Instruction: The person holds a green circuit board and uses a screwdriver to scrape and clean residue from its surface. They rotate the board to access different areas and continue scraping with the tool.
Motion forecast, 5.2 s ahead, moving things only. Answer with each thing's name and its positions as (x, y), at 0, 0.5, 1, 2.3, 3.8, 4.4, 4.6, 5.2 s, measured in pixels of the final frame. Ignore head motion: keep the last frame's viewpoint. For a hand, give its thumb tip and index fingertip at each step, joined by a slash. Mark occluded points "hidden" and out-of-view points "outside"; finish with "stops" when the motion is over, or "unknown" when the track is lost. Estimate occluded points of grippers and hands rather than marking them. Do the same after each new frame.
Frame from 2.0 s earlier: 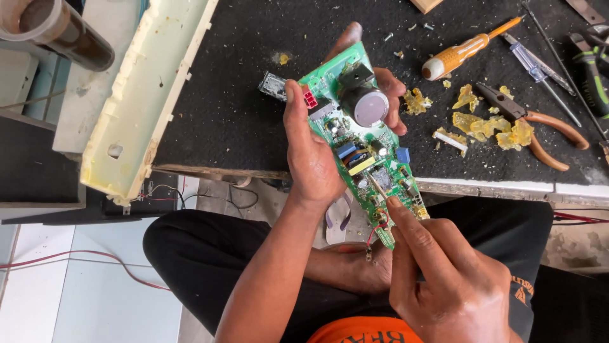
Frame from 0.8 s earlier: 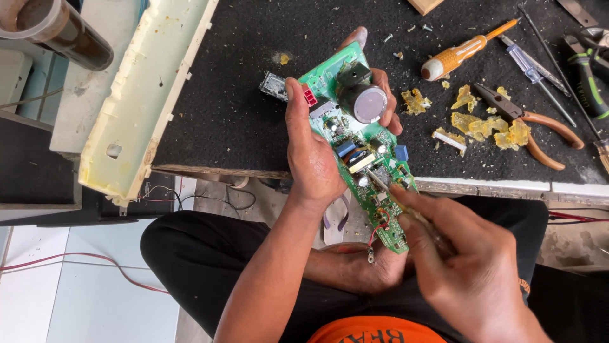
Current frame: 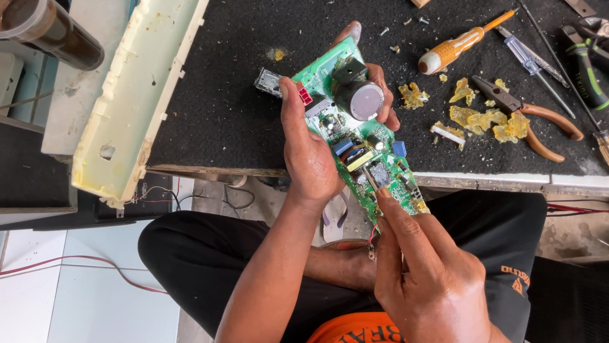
green circuit board: (358, 143) (356, 140) (356, 143) (365, 146) (371, 144) stops
short screwdriver with clear and yellow handle: (378, 192) (379, 189) (397, 198) (416, 190) (400, 192) (418, 191) (421, 189) (416, 183)
left hand: (285, 77)/(360, 30) (283, 76)/(356, 26) (290, 63)/(361, 24) (294, 67)/(370, 29) (290, 90)/(367, 38) (301, 88)/(376, 44) (301, 88)/(378, 45) (308, 82)/(384, 40)
right hand: (389, 222)/(381, 196) (383, 219)/(380, 192) (407, 218)/(402, 202) (430, 217)/(418, 194) (422, 234)/(407, 202) (450, 221)/(419, 197) (452, 217)/(422, 194) (466, 215)/(418, 191)

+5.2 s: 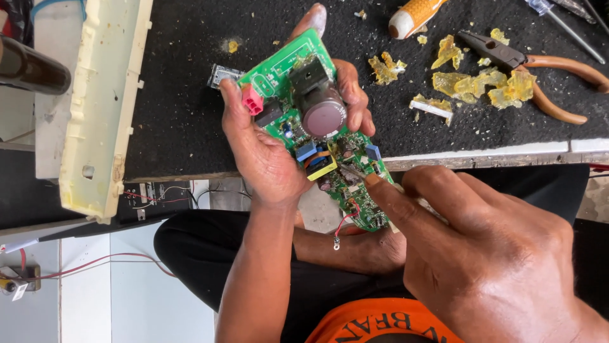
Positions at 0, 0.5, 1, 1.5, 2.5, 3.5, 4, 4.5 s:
green circuit board: (322, 136) (320, 138) (324, 138) (330, 136) (328, 134) (338, 139) stops
short screwdriver with clear and yellow handle: (365, 177) (389, 196) (390, 185) (467, 93) (487, 72) stops
long thin screwdriver with dark shaft and amber handle: (599, 18) (599, 18) (599, 18) (599, 18) outside (498, 133) (431, 206) (421, 191)
left hand: (223, 79)/(318, 9) (227, 74)/(325, 6) (227, 57)/(314, 3) (234, 44)/outside (236, 30)/outside (252, 32)/outside (255, 39)/outside (257, 40)/(344, 0)
right hand: (433, 207)/(373, 185) (381, 217)/(369, 182) (405, 202)/(397, 182) (479, 99)/(474, 90) outside unknown

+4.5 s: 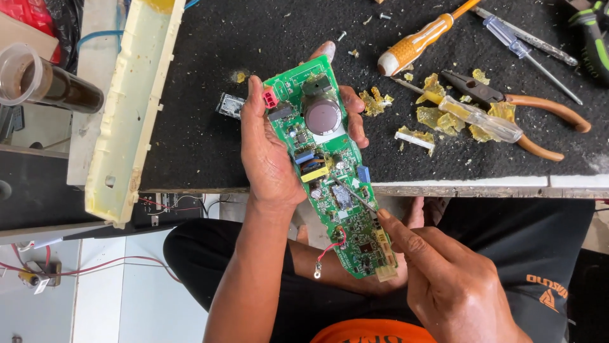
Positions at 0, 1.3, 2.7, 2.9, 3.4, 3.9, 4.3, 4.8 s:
green circuit board: (327, 162) (326, 166) (326, 170) stops
long thin screwdriver with dark shaft and amber handle: (383, 216) (373, 206) (371, 210) (367, 207) (369, 206) (378, 213) stops
left hand: (255, 79)/(333, 46) (260, 74)/(341, 49) (264, 78)/(346, 50) (267, 75)/(348, 51) (266, 78)/(350, 53) (275, 76)/(361, 56) (271, 75)/(358, 52) (272, 76)/(355, 51)
right hand: (410, 247)/(384, 217) (399, 244)/(381, 211) (401, 248)/(382, 214) (392, 243)/(378, 214) (396, 240)/(381, 212) (408, 229)/(388, 213) (406, 219)/(382, 211) (413, 236)/(385, 213)

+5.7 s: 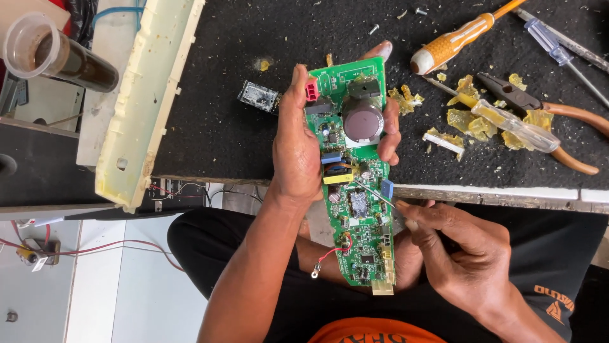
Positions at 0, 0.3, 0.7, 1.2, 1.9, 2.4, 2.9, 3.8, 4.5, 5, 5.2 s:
green circuit board: (353, 169) (354, 169) (355, 168) (351, 163) (354, 166) (354, 164) (353, 164) (356, 160) (353, 155) stops
long thin screwdriver with dark shaft and amber handle: (404, 215) (402, 211) (400, 208) (413, 223) (405, 215) (406, 213) (405, 216) (381, 231) (376, 225) (379, 226) (382, 226)
left hand: (302, 66)/(390, 44) (303, 64)/(391, 45) (303, 64)/(389, 45) (293, 64)/(377, 44) (298, 67)/(382, 44) (295, 66)/(377, 43) (296, 66)/(377, 43) (286, 75)/(362, 40) (277, 75)/(347, 38) (273, 75)/(341, 37) (273, 77)/(341, 37)
right hand: (415, 221)/(404, 214) (412, 219)/(404, 214) (411, 219)/(402, 209) (431, 240)/(420, 227) (428, 237)/(411, 218) (420, 224)/(408, 215) (418, 226)/(407, 218) (392, 253)/(379, 220) (378, 244)/(378, 211) (383, 242)/(378, 212) (385, 240)/(379, 213)

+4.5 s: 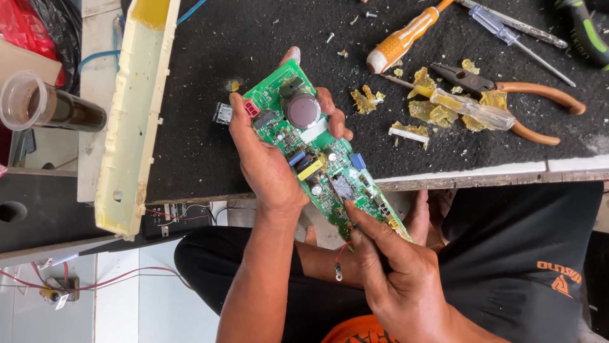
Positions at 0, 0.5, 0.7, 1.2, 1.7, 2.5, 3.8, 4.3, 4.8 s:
long thin screwdriver with dark shaft and amber handle: (353, 222) (357, 222) (359, 222) (405, 209) (365, 228) (361, 224) hidden (454, 333) (442, 332)
right hand: (357, 240)/(353, 209) (362, 237)/(355, 209) (363, 235)/(355, 210) (416, 241)/(416, 203) (376, 245)/(361, 213) (365, 236)/(356, 208) (360, 208)/(333, 164) (357, 207)/(332, 171) (354, 202)/(336, 172)

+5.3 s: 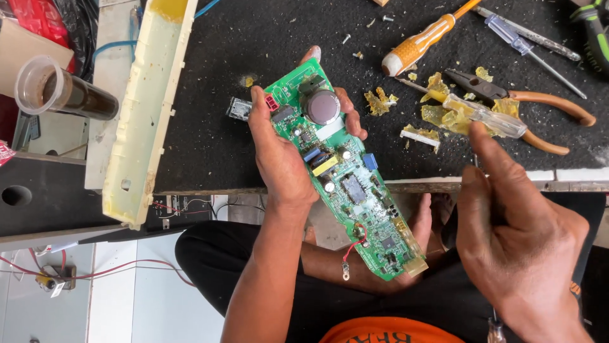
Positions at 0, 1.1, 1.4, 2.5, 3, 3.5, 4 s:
green circuit board: (336, 162) (334, 160) (335, 160) (351, 154) stops
long thin screwdriver with dark shaft and amber handle: (490, 286) (496, 182) (467, 208) (399, 186) (391, 183) (383, 179) (379, 178)
left hand: (258, 91)/(318, 51) (255, 89)/(316, 50) (256, 88)/(320, 51) (288, 70)/(351, 31) (293, 93)/(286, 73) (290, 72)/(353, 35) (289, 70)/(351, 35)
right hand: (474, 175)/(485, 131) (495, 188)/(515, 138) (461, 210)/(471, 187) (422, 207)/(397, 175) (415, 206)/(392, 179) (403, 202)/(386, 173) (403, 207)/(382, 171)

